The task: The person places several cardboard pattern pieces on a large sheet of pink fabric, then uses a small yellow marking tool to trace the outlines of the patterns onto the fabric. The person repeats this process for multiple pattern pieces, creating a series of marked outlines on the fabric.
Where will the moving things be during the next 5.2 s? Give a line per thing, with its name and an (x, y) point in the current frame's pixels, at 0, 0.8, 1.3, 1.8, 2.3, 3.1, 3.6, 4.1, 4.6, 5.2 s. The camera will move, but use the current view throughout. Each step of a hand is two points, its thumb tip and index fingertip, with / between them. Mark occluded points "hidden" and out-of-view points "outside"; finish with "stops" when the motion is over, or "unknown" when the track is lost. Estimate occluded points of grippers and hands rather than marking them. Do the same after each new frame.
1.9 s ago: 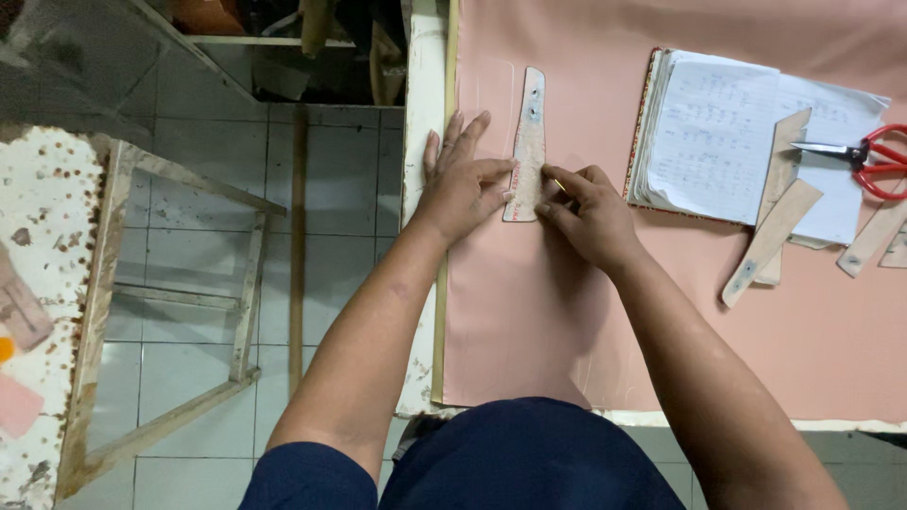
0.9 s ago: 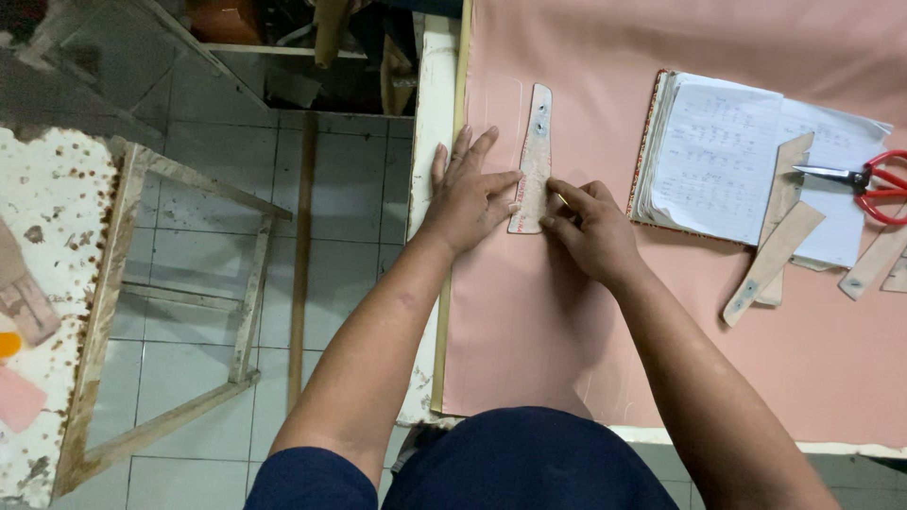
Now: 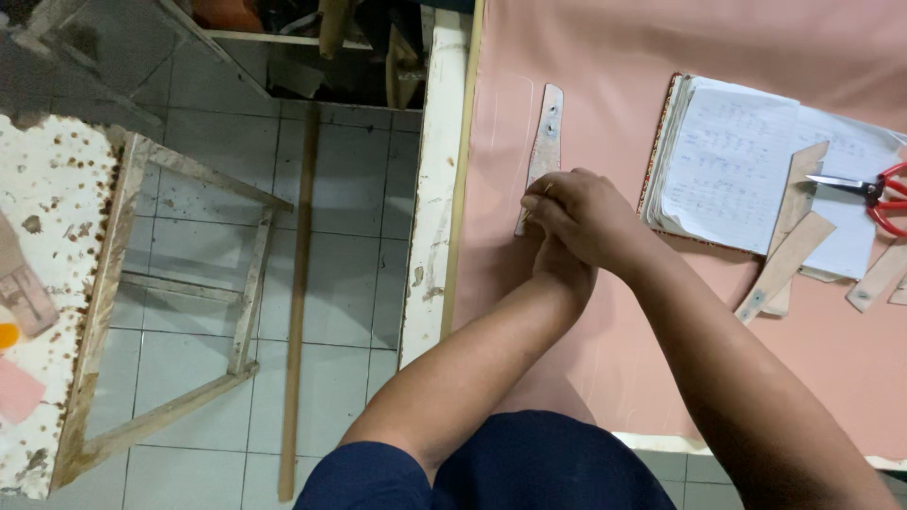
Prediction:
tapered cardboard pattern piece with two holes: (544, 157) (548, 150) (551, 141) (551, 163) (550, 163) (547, 167) (546, 166) (545, 166) (607, 158) (582, 167)
small yellow marking tool: (544, 188) (569, 78) (571, 150) (572, 222) (523, 237) (570, 112) (587, 131) (604, 149) (621, 168) (601, 197)
left hand: (569, 251)/(558, 223) (563, 180)/(544, 141) (555, 170)/(543, 136) (529, 201)/(551, 151) (528, 218)/(542, 153) (529, 215)/(534, 162) (528, 217)/(536, 161) (528, 217)/(523, 175) (529, 209)/(540, 176) (562, 228)/(567, 168)
right hand: (532, 199)/(534, 198) (554, 85)/(555, 90) (575, 76)/(576, 71) (574, 226)/(575, 222) (540, 243)/(539, 235) (581, 112)/(582, 108) (584, 99)/(585, 96) (562, 143)/(569, 142) (604, 177)/(619, 163) (590, 219)/(598, 185)

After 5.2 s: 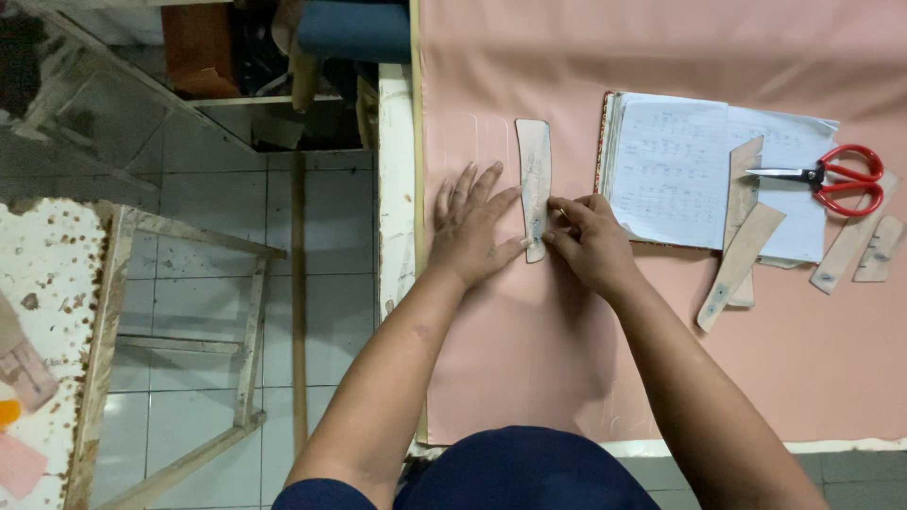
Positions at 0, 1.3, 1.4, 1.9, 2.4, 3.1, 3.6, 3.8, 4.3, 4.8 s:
tapered cardboard pattern piece with two holes: (534, 187) (534, 185) (535, 185) (534, 186) (535, 185) (535, 182) (535, 144) (535, 175) (537, 167) (540, 181)
small yellow marking tool: (558, 213) (556, 213) (556, 213) (554, 215) (554, 215) (554, 159) (524, 185) (525, 138) (544, 116) (556, 191)
left hand: (524, 246)/(520, 190) (524, 243)/(521, 201) (525, 243)/(522, 201) (523, 244)/(520, 202) (523, 243)/(520, 201) (538, 241)/(534, 207) (547, 239)/(539, 221) (545, 236)/(537, 219) (536, 226)/(541, 198) (529, 219)/(539, 203)
right hand: (550, 234)/(554, 201) (547, 234)/(552, 199) (546, 234)/(552, 200) (546, 235)/(551, 201) (545, 235)/(551, 200) (551, 169)/(552, 166) (521, 176)/(529, 178) (526, 130)/(530, 127) (548, 103)/(552, 101) (566, 188)/(570, 184)

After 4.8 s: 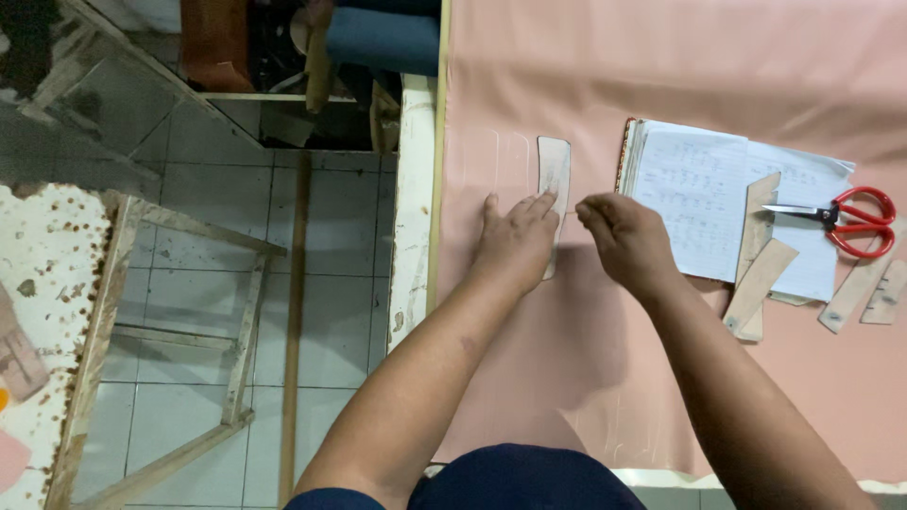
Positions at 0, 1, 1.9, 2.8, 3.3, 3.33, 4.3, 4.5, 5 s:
tapered cardboard pattern piece with two holes: (554, 201) (555, 210) (556, 208) (578, 208) (590, 211) (590, 210) (591, 205) (591, 204) (606, 205)
small yellow marking tool: (571, 213) (547, 272) (561, 247) (763, 301) hidden hidden hidden hidden hidden
red-handled scissors: (832, 215) (832, 215) (832, 215) (832, 215) (832, 215) (832, 215) (832, 215) (832, 215) (799, 221)
curved cardboard pattern strip: (758, 286) (758, 286) (758, 286) (789, 290) (885, 267) (872, 256) (811, 308) stops
left hand: (541, 238)/(551, 223) (543, 245)/(549, 226) (534, 237)/(548, 217) (535, 246)/(539, 211) (524, 243)/(529, 205) (524, 242)/(529, 205) (525, 245)/(525, 210) (524, 240)/(526, 210) (641, 200)/(583, 193)
right hand: (582, 211)/(585, 206) (552, 277)/(553, 272) (570, 248)/(574, 244) (710, 305)/(770, 295) (771, 272)/(802, 248) (775, 263)/(800, 237) (780, 199)/(824, 202) (799, 199)/(841, 204) (732, 233)/(773, 218)

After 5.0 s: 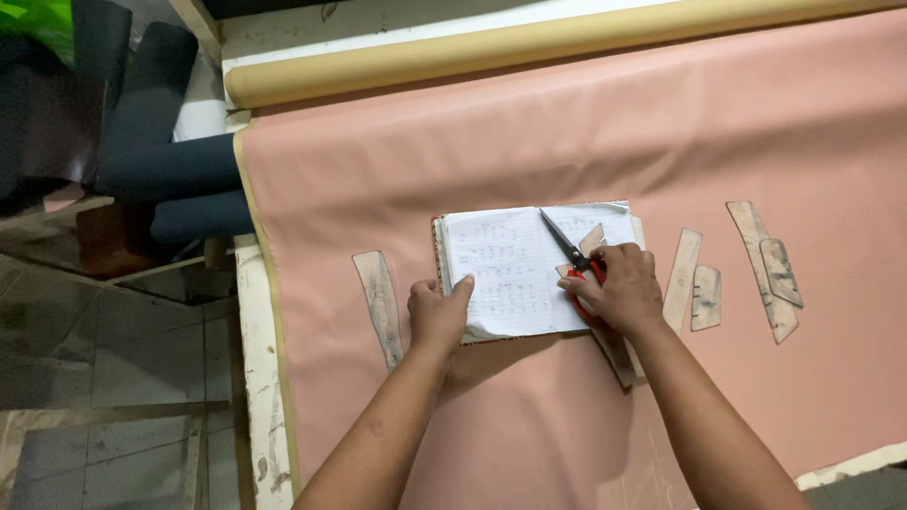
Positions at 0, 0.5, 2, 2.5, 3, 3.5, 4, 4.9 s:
tapered cardboard pattern piece with two holes: (380, 312) (380, 312) (380, 312) (359, 324) (410, 359) (396, 318) stops
small yellow marking tool: hidden hidden hidden (528, 358) (490, 337) (454, 318) (461, 324) (461, 326)
open notebook: (536, 269) (539, 269) (449, 136) stops
red-handled scissors: (584, 265) (592, 265) (679, 290) (674, 298) stops
curved cardboard pattern strip: (609, 344) (609, 344) (628, 283) (621, 305) stops
long cardboard pattern strip with angled tip: (592, 242) (592, 242) (632, 237) (623, 260) stops
left hand: (470, 279)/(432, 283) (489, 290)/(460, 277) (383, 243)/(352, 218) (367, 350)/(344, 329) (409, 329)/(408, 307) (418, 344)/(412, 318) (419, 348)/(413, 316) (410, 338)/(414, 316)
right hand: (562, 282)/(596, 258) (584, 262)/(603, 265) (621, 314)/(644, 298) (515, 364)/(521, 350) (468, 343)/(468, 345) (444, 331)/(452, 315) (447, 338)/(445, 314) (447, 340)/(443, 314)

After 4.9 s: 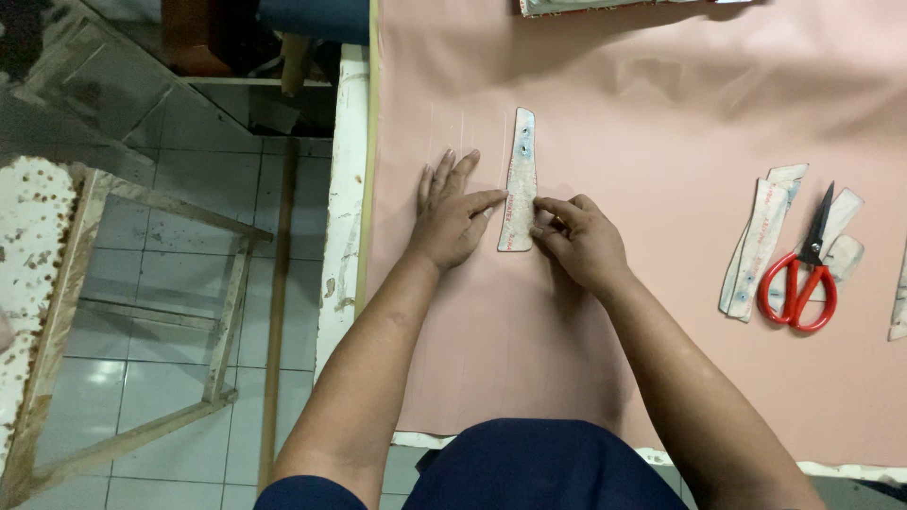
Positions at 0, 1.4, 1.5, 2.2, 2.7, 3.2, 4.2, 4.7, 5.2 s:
tapered cardboard pattern piece with two holes: (520, 183) (520, 184) (520, 184) (523, 180) (524, 147) (525, 159) (528, 184) stops
small yellow marking tool: (554, 221) (554, 223) (553, 224) (554, 162) (512, 190) (535, 96) (540, 240) (535, 250) (504, 247)
left hand: (496, 217)/(505, 196) (503, 231)/(512, 208) (503, 232)/(514, 209) (532, 235)/(524, 208) (530, 253)/(532, 230) (527, 209)/(526, 166) (507, 215)/(520, 185) (512, 231)/(516, 188) (508, 206)/(520, 184)
right hand: (535, 231)/(538, 204) (535, 231)/(538, 205) (534, 232)/(538, 205) (546, 160)/(549, 161) (504, 182)/(511, 183) (524, 104)/(526, 102) (548, 241)/(550, 236) (541, 253)/(540, 248) (512, 250)/(510, 244)

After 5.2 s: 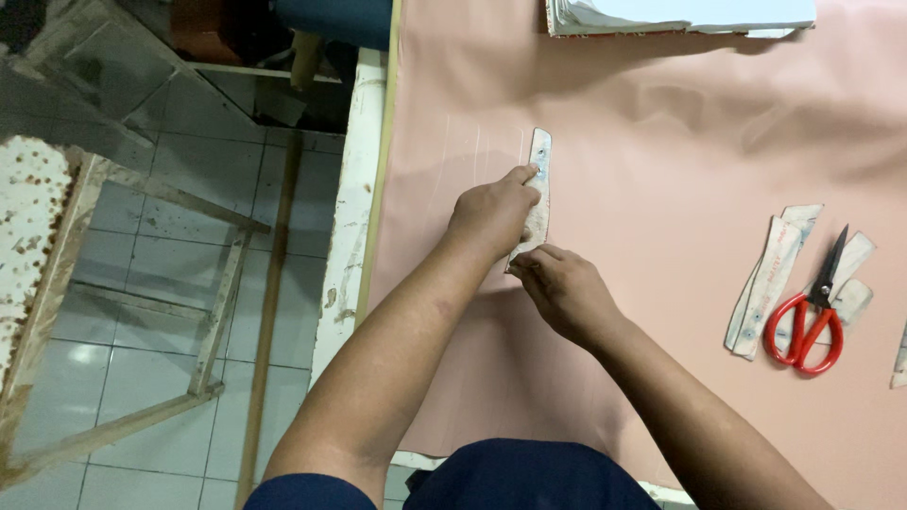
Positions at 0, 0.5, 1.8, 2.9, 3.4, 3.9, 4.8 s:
tapered cardboard pattern piece with two holes: (537, 203) (533, 206) (517, 186) (578, 205) (574, 205) stops
small yellow marking tool: (510, 266) (558, 174) (627, 217) (608, 215) (594, 232) stops
left hand: (517, 223)/(530, 201) (523, 228)/(532, 197) (522, 240)/(491, 198) (556, 249)/(554, 196) stops
right hand: (518, 270)/(517, 264) (565, 174)/(569, 170) (635, 216)/(615, 216) (585, 223)/(591, 220) (577, 249)/(589, 218) stops

